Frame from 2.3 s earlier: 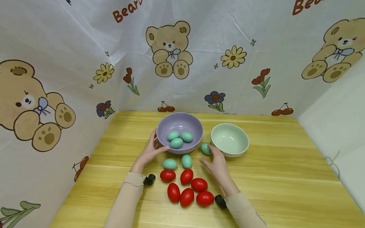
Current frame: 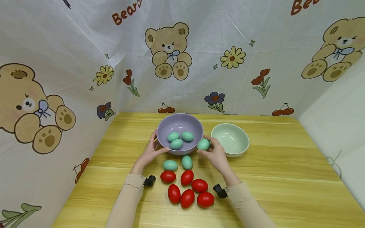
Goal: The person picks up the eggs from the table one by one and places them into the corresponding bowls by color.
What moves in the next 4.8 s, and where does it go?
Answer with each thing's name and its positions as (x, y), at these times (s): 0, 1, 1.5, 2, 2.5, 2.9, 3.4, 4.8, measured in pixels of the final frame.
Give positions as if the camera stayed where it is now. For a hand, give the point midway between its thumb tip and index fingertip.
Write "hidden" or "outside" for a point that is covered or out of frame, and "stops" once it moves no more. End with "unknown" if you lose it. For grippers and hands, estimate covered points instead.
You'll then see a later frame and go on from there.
mint green egg: (204, 145) (192, 134) (186, 138) (185, 142) (183, 146) stops
right hand: (203, 144) (190, 133) (186, 139) (185, 143) (186, 148) (186, 148) (184, 140) (196, 154)

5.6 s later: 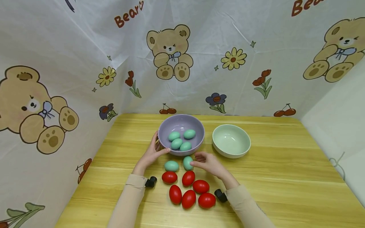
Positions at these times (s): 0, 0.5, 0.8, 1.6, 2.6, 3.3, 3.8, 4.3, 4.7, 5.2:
mint green egg: (188, 163) (188, 163) (188, 163) (188, 163) (190, 162) (193, 161) (195, 156) (196, 141) (193, 134) (187, 134)
right hand: (195, 160) (193, 161) (192, 162) (189, 163) (191, 164) (194, 163) (195, 157) (198, 141) (193, 133) (189, 133)

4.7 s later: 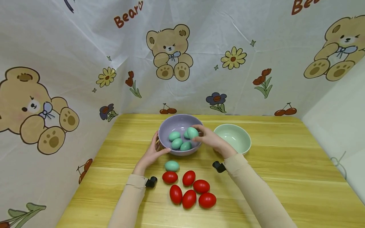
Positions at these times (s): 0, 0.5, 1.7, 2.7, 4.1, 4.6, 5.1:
mint green egg: (193, 134) (188, 134) (185, 139) stops
right hand: (194, 133) (189, 133) (189, 139) (188, 139) (188, 137) (186, 139) (183, 142)

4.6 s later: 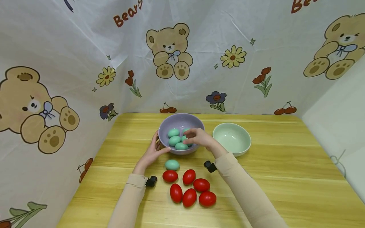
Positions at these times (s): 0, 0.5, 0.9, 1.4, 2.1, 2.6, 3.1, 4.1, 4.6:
mint green egg: (172, 165) (172, 165) (172, 165) (172, 165) (172, 165) (172, 165) (175, 165) (174, 166) (178, 151)
right hand: (186, 138) (183, 141) (176, 150) (173, 161) (171, 166) (173, 167) (174, 168) (174, 168) (177, 153)

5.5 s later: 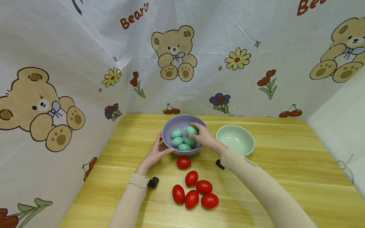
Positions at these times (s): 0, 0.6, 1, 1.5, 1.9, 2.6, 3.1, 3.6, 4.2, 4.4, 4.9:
mint green egg: (191, 131) (188, 135) (186, 135) (185, 135) (185, 137) (185, 140) stops
right hand: (191, 130) (187, 133) (186, 133) (186, 133) (185, 135) (186, 139) (186, 138) (187, 136) (192, 135) (195, 136) (207, 137)

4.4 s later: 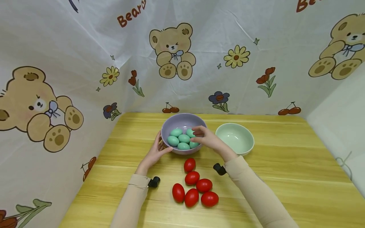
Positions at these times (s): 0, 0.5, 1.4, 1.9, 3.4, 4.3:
right hand: (194, 134) (206, 135) (246, 137) (255, 136) (250, 141) unknown

